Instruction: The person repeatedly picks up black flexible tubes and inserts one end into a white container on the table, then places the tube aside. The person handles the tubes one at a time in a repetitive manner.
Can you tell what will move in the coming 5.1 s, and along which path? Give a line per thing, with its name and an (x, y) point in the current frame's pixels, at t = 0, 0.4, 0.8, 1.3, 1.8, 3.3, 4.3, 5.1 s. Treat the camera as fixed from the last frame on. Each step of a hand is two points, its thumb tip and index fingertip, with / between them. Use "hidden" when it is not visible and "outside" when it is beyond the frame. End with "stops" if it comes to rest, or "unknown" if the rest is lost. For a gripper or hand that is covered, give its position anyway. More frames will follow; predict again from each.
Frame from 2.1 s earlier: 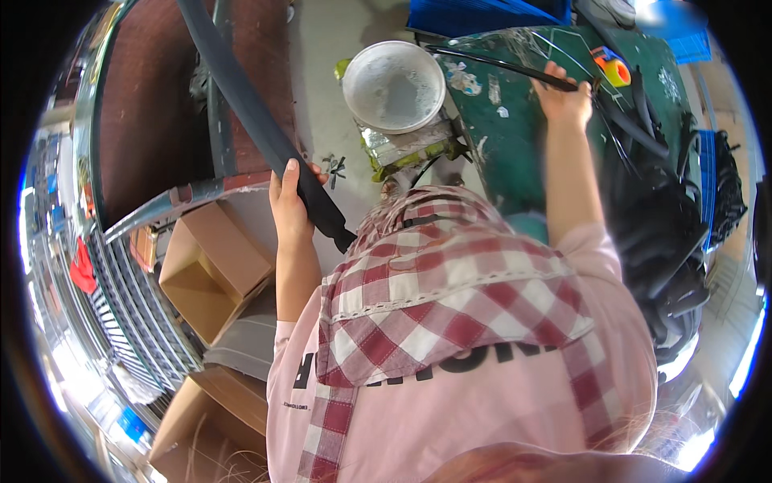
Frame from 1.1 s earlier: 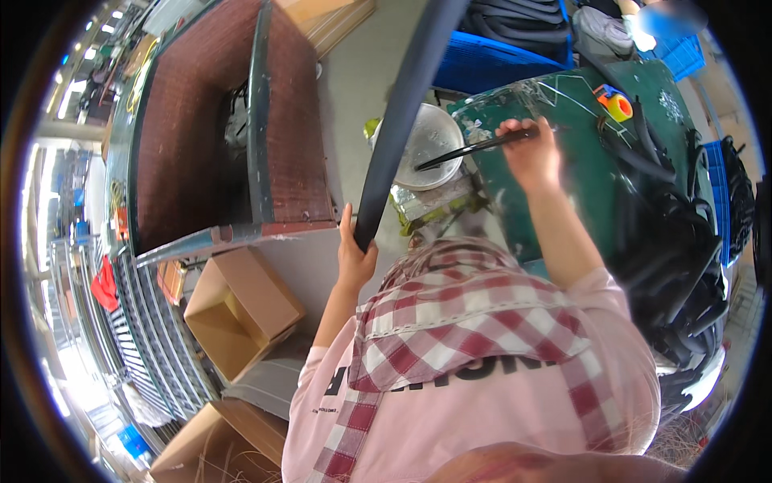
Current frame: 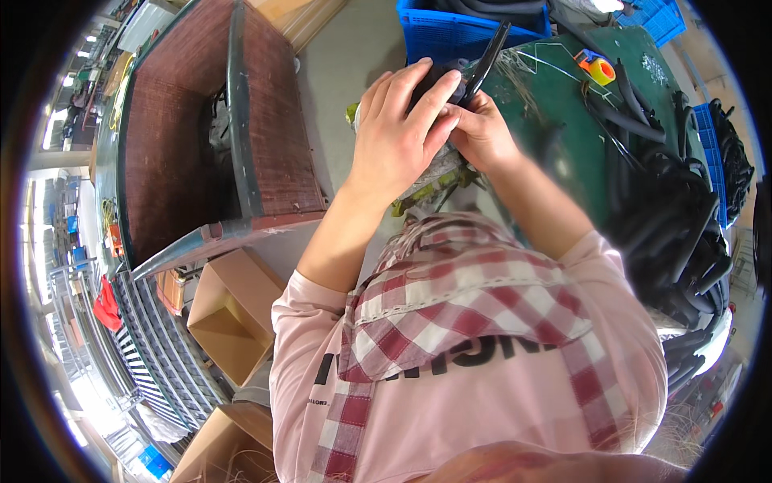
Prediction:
black foam sleeve: (432, 82) (453, 103) (404, 208) (436, 132) (443, 122) (426, 175) (335, 253) (235, 144)
black U-shaped metal tube: (485, 63) (493, 70) (470, 73) (471, 79) (475, 85) (448, 94) (509, 137) (513, 145)
left hand: (446, 122)/(450, 80) (471, 116)/(458, 90) (452, 120)/(429, 114) (448, 157)/(439, 108) (444, 153)/(436, 122) (394, 185)/(409, 179) (289, 349)/(296, 286) (277, 181)/(297, 165)
right hand: (441, 112)/(436, 90) (444, 122)/(440, 106) (427, 142)/(425, 126) (434, 129)/(435, 119) (433, 143)/(441, 128) (434, 146)/(438, 145) (583, 82)/(577, 98) (598, 92)/(589, 107)

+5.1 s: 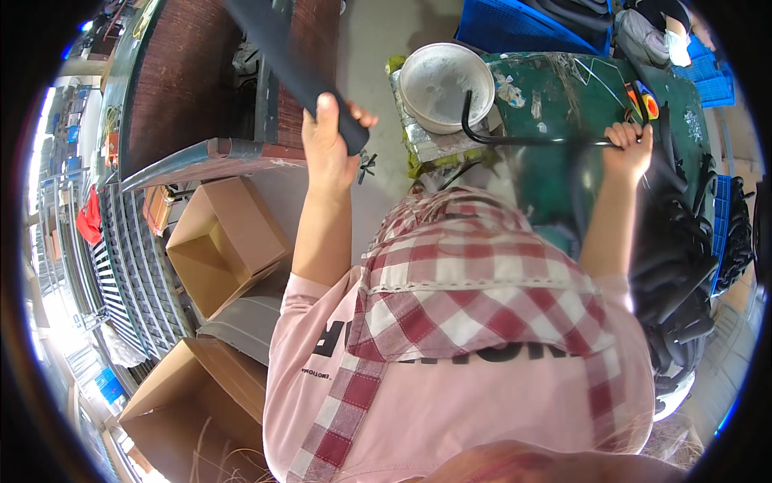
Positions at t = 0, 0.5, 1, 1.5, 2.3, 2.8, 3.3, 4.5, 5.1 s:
black foam sleeve: (280, 51) outside (401, 6) (402, 47) (323, 47) (339, 41) (360, 49) (343, 163) (362, 132)
black U-shaped metal tube: (555, 141) (584, 202) (586, 199) (573, 155) (510, 185) (482, 174) (495, 151) (549, 216) (574, 168)
left hand: (317, 100)/(340, 91) (367, 7)/(375, 16) (423, 31)/(426, 33) (428, 94)/(437, 90) (352, 75)/(359, 68) (324, 73)/(344, 77) (355, 75)/(371, 85) (365, 173)/(362, 169) (374, 134)/(371, 132)
right hand: (648, 124)/(636, 133) (718, 189)/(705, 205) (722, 186)/(709, 200) (700, 147)/(681, 165) (673, 154)/(659, 175) (631, 124)/(621, 145) (623, 102)/(617, 123) (606, 118)/(596, 133) (621, 69)/(615, 88)

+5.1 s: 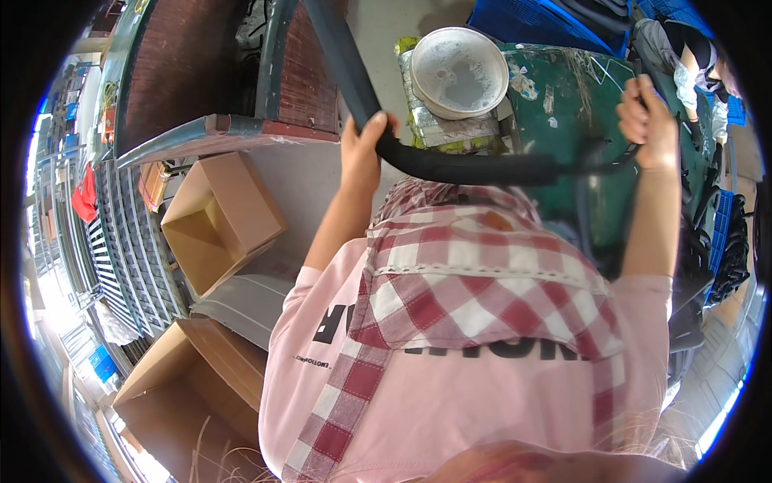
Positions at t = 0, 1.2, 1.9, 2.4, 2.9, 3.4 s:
black foam sleeve: (369, 115) (464, 185) (484, 222) (475, 217) (495, 195) (501, 207)
black U-shaped metal tube: (585, 169) (641, 144) (660, 162) (654, 125) (645, 90) hidden
left hand: (381, 117)/(378, 114) (393, 118)/(390, 116) (403, 87)/(404, 78) (374, 147)/(374, 136) (386, 92)/(380, 84) (412, 94)/(413, 87)
right hand: (642, 77)/(634, 95) (649, 77)/(630, 89) (666, 120)/(651, 135) (623, 153)/(614, 180) (644, 89)/(638, 108) (650, 141)/(644, 167)

